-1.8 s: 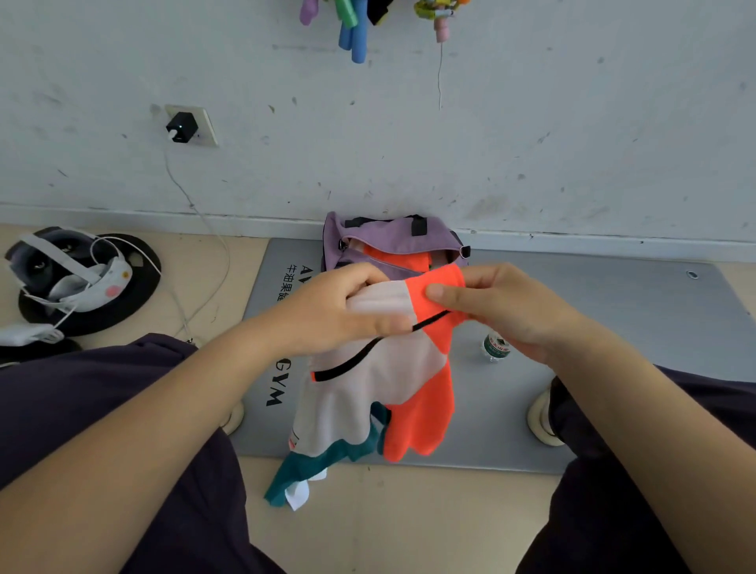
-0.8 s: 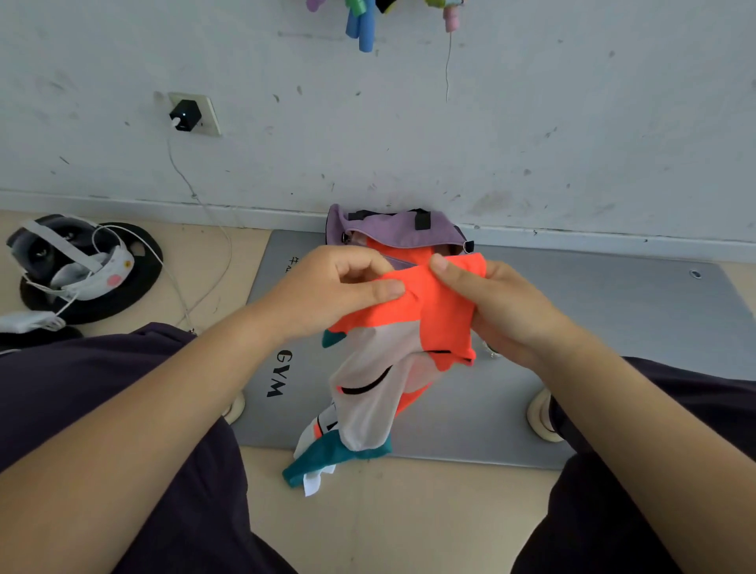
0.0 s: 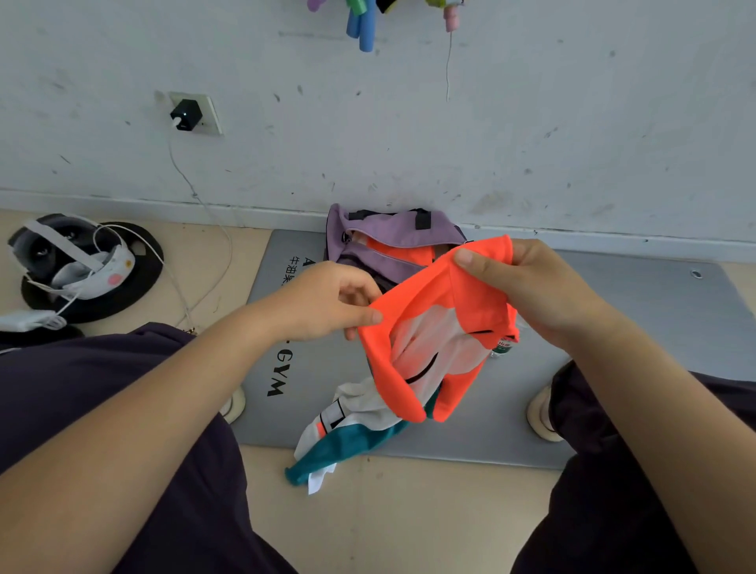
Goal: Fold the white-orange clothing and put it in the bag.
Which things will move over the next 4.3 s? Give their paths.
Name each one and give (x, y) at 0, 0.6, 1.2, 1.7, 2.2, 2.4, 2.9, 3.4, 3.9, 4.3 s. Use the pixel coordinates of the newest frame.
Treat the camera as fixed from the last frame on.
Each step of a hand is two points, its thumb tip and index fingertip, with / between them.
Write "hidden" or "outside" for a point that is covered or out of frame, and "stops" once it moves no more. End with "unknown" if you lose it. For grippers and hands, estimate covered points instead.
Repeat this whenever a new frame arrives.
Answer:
white, orange and teal zip shirt: (413, 349) (396, 362) (381, 339) (396, 345) (381, 314) (385, 326) (408, 336) (408, 367) (428, 393) (493, 387)
left hand: (381, 321)/(377, 315) (453, 346)/(435, 333) (362, 200)/(400, 215) (443, 326)/(444, 293) (380, 237)/(384, 229) (397, 259)/(405, 248) (324, 259)/(320, 267) (341, 278)/(304, 303) (264, 34)/(236, 92) unknown
right hand: (460, 257)/(446, 270) (431, 261)/(416, 275) (439, 307)/(411, 295) (445, 242)/(424, 252) (447, 262)/(425, 284) (417, 290)/(405, 300) (514, 229)/(505, 253) (494, 281)/(488, 301) (713, 60)/(647, 114) unknown

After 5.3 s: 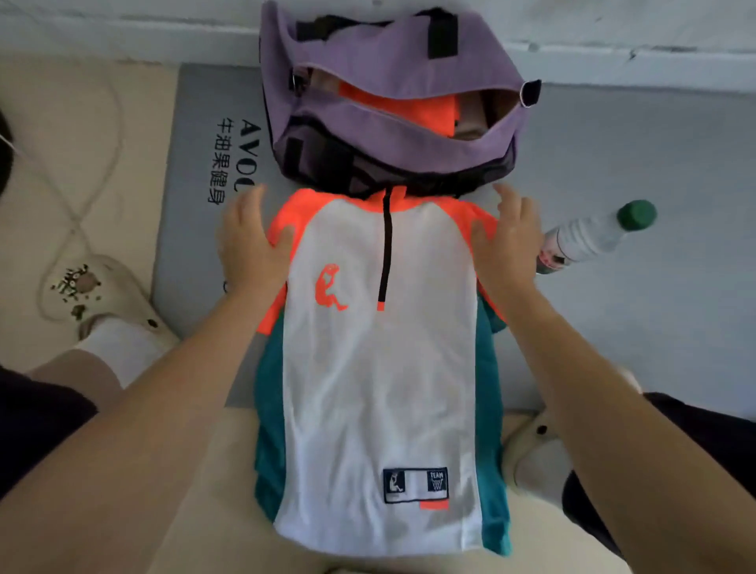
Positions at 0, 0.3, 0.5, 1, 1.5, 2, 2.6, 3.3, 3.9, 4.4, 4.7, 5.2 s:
white, orange and teal zip shirt: (384, 361) (385, 365) (384, 366) (383, 365) (388, 357) (383, 354) (383, 361) (374, 371) (375, 375) (371, 392) (375, 321) (379, 272)
left hand: (286, 230)/(264, 197) (294, 325)/(276, 339) (296, 333)/(281, 354) (295, 334)/(297, 347) (248, 295)/(239, 282) (253, 305)/(250, 316) (241, 293)/(240, 294) (321, 312)/(313, 297) (326, 300)/(314, 303) (314, 342)/(271, 347) (287, 224)/(221, 237) (282, 279)/(241, 297)
right hand: (483, 225)/(493, 199) (479, 329)/(494, 338) (469, 337)/(484, 353) (471, 334)/(476, 346) (515, 308)/(519, 295) (501, 315)/(504, 314) (507, 309)/(504, 310) (444, 316)/(448, 299) (439, 310)/(452, 302) (434, 342)/(488, 347) (478, 235)/(545, 246) (489, 269)/(505, 297)

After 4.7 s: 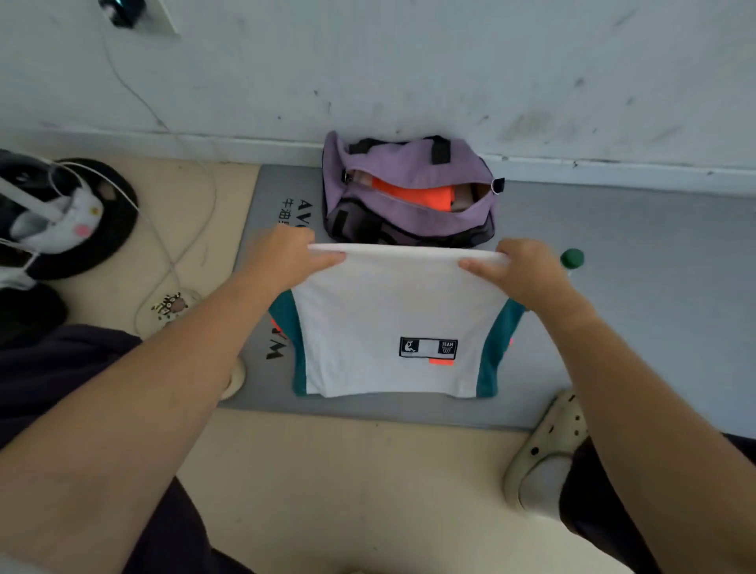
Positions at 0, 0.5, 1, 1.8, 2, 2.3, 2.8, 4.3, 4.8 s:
white, orange and teal zip shirt: (396, 317) (399, 288) (389, 349) stops
left hand: (344, 253)/(302, 260) (335, 290)/(302, 306) (356, 375)/(361, 350) (326, 303)/(314, 310) (355, 320)/(356, 308) (399, 370)/(401, 343) (309, 378)/(298, 375) (394, 414)/(393, 386) (399, 389)/(392, 381)
right hand: (461, 261)/(505, 270) (470, 285)/(484, 307) (430, 376)/(429, 352) (440, 315)/(456, 316) (443, 328)/(464, 325) (516, 339)/(511, 331) (389, 392)/(393, 350) (487, 425)/(499, 429) (490, 390)/(504, 387)

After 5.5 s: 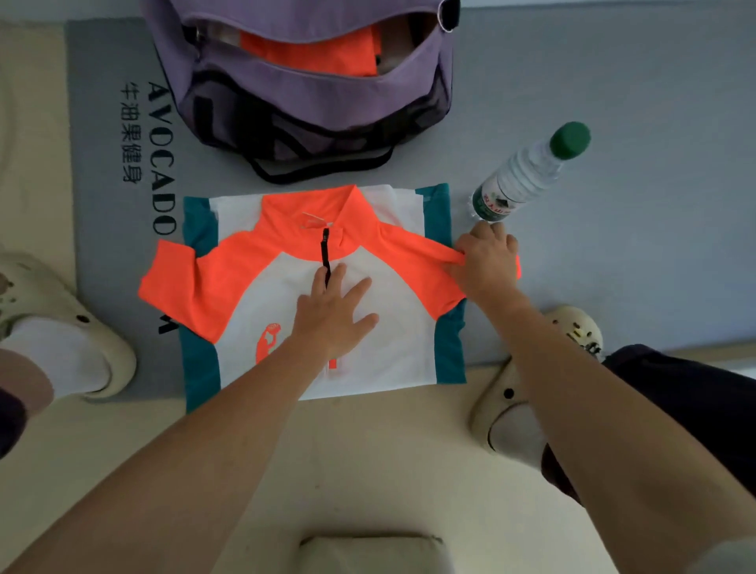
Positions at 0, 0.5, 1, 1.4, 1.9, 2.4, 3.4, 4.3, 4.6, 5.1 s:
left hand: (374, 312)/(366, 276) (393, 313)/(371, 290) (388, 302)/(390, 297) (352, 270)/(361, 282) (370, 306)/(358, 297) (357, 314)/(353, 298) (262, 225)/(236, 192) (185, 286)/(144, 278) (149, 281)/(139, 283) (245, 297)/(229, 313)
right hand: (460, 259)/(466, 254) (476, 271)/(474, 278) (403, 253)/(407, 266) (420, 250)/(403, 239) (415, 234)/(416, 225) (420, 330)/(447, 336) (388, 217)/(411, 185) (277, 276)/(284, 223) (275, 275)/(282, 218) (262, 259)/(255, 286)

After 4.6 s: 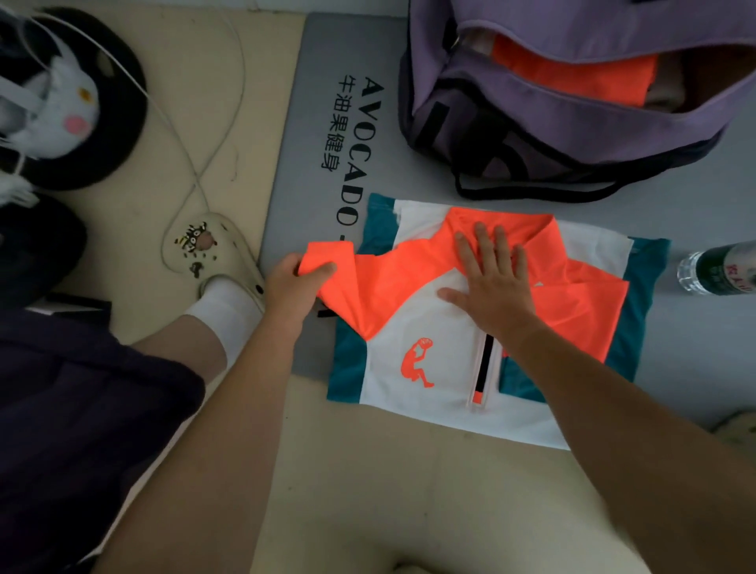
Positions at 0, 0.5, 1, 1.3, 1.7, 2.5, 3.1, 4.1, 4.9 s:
left hand: (331, 269)/(323, 269) (425, 311)/(405, 322) (416, 338)/(379, 365) (377, 306)/(367, 310) (380, 289)/(374, 293) (401, 274)/(389, 276) (516, 361)/(497, 379) (528, 314)/(518, 319) (480, 274)/(474, 267)
right hand: (441, 290)/(463, 235) (450, 276)/(431, 300) (438, 312)/(444, 322) (448, 303)/(453, 312) (439, 324)/(453, 328) (500, 301)/(505, 303) (542, 287)/(550, 286) (616, 304)/(626, 281) (546, 314)/(556, 295)

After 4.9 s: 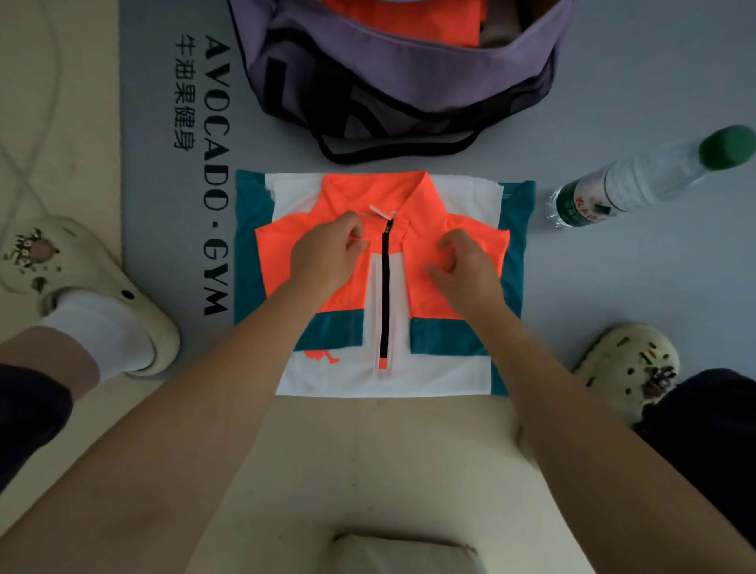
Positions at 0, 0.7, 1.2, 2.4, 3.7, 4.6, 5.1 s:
white, orange and teal zip shirt: (382, 284) (375, 289) (373, 289) (322, 290) (360, 312) (357, 298) (357, 298)
left hand: (364, 241)/(357, 234) (459, 368)/(454, 345) (491, 345)/(491, 345) (341, 311)/(313, 340) (286, 278)/(286, 304) (271, 240)/(258, 227) (332, 298)/(321, 257)
right hand: (433, 270)/(440, 250) (509, 365)/(525, 373) (488, 368)/(481, 366) (343, 226)/(356, 225) (403, 285)/(426, 293) (398, 199)/(413, 171) (370, 265)/(383, 217)

